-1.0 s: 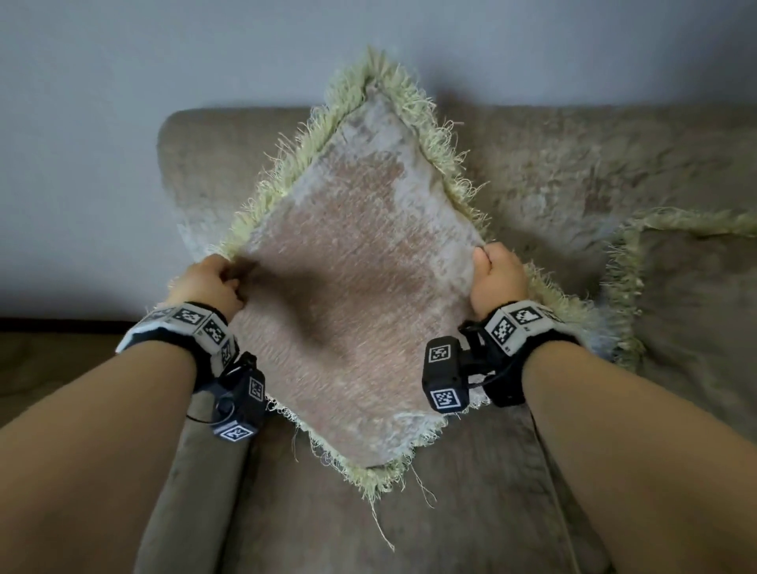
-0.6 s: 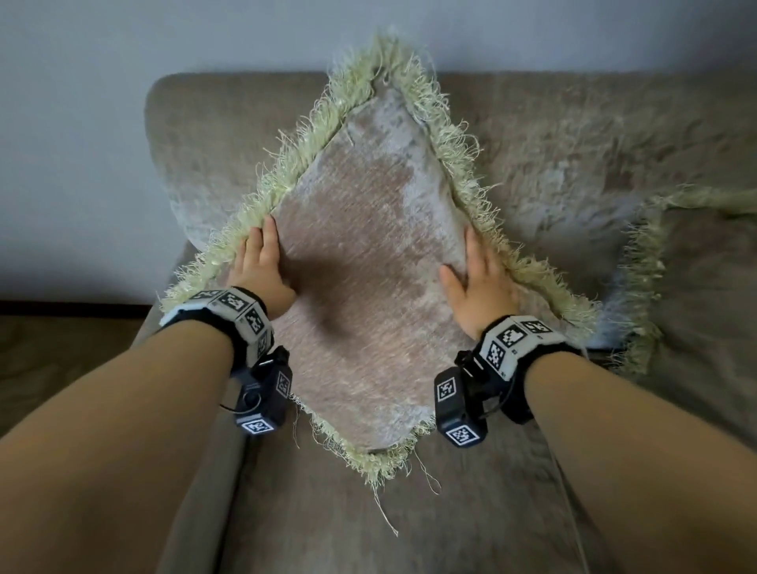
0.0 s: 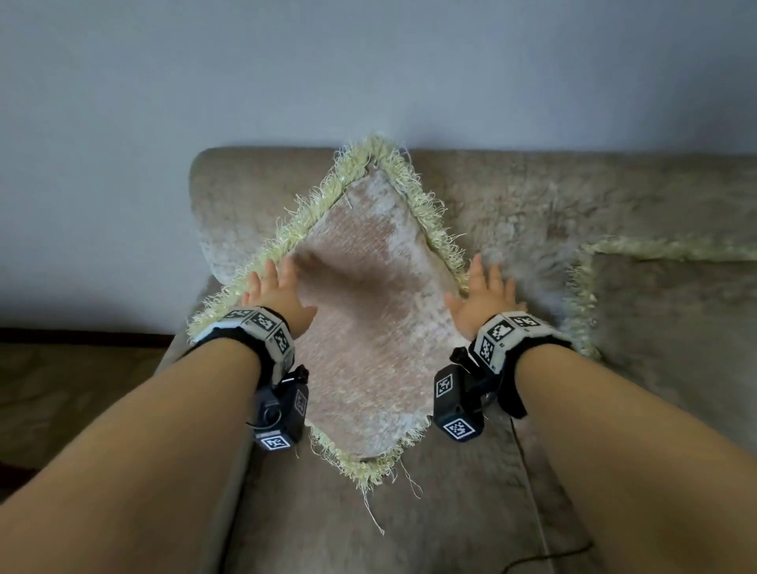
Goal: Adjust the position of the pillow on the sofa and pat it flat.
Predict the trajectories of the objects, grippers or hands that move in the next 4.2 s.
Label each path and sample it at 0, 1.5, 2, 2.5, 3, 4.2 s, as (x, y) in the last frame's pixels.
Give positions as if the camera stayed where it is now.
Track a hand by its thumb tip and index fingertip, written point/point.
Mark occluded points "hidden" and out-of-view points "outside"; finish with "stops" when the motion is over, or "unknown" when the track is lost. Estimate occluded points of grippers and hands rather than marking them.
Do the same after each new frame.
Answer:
beige velvet pillow with pale fringe: (692, 343) (692, 343) (693, 364) (687, 364) (755, 317) (727, 328)
left hand: (308, 301)/(284, 256) (675, 315)/(622, 277) (599, 375)/(571, 374) (613, 382)/(579, 376) (709, 288)/(690, 276) (706, 289)/(686, 248)
right hand: (447, 295)/(477, 257) outside (689, 321)/(686, 263) (686, 318)/(687, 273) outside outside

